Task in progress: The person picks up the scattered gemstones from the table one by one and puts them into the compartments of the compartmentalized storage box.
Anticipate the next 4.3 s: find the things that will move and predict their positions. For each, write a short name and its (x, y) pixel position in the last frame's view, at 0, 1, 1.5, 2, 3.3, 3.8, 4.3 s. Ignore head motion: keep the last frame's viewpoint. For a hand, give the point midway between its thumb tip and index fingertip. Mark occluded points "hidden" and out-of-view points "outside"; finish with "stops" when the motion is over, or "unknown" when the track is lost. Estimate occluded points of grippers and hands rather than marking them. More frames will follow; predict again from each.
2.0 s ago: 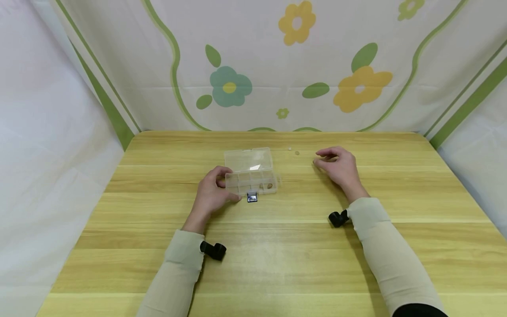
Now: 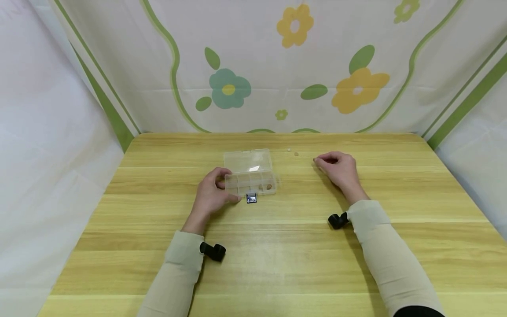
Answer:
dark blue-gray gemstone: (314, 159) (293, 165) (285, 168) (277, 170) (249, 181) (244, 184) (245, 185)
right hand: (317, 158) (295, 165) (288, 169) (279, 170) (250, 182) (244, 184) (245, 184)

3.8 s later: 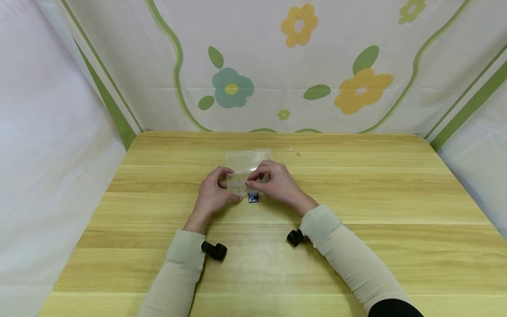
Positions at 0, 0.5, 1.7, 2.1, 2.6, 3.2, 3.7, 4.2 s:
right hand: (247, 184) (247, 184) (260, 174) (273, 169) (279, 166) (288, 160) (293, 156) (295, 153)

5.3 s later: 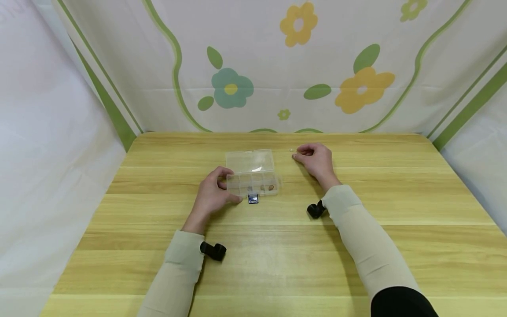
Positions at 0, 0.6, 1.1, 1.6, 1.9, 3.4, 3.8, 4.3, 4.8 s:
amber gemstone: (298, 154) (297, 154) (295, 154) (290, 156) (285, 161) (252, 179) (245, 181) stops
right hand: (297, 153) (298, 154) (297, 154) (293, 157) (287, 161) (254, 180) (246, 181) (243, 179) (242, 178)

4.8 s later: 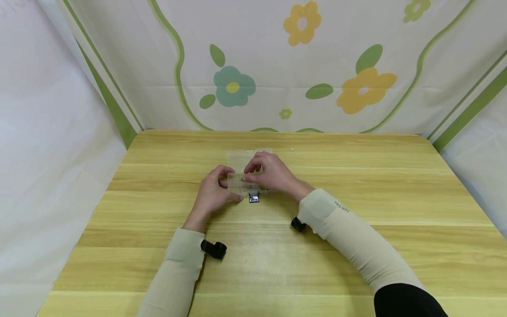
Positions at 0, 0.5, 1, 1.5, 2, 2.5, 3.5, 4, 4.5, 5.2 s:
right hand: (243, 177) (247, 177) (254, 175) (263, 167) (271, 161) (280, 154) (290, 151) stops

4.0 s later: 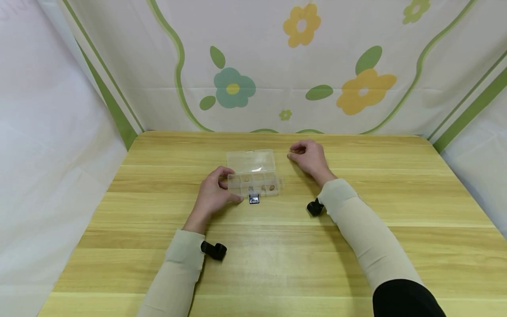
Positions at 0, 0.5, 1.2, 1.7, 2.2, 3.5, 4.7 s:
clear pale gemstone: (292, 151) (292, 150) (289, 150) (284, 148) (275, 150) (251, 168) (235, 184)
right hand: (291, 152) (292, 149) (292, 151) (287, 147) (278, 152) (253, 169) (236, 185)

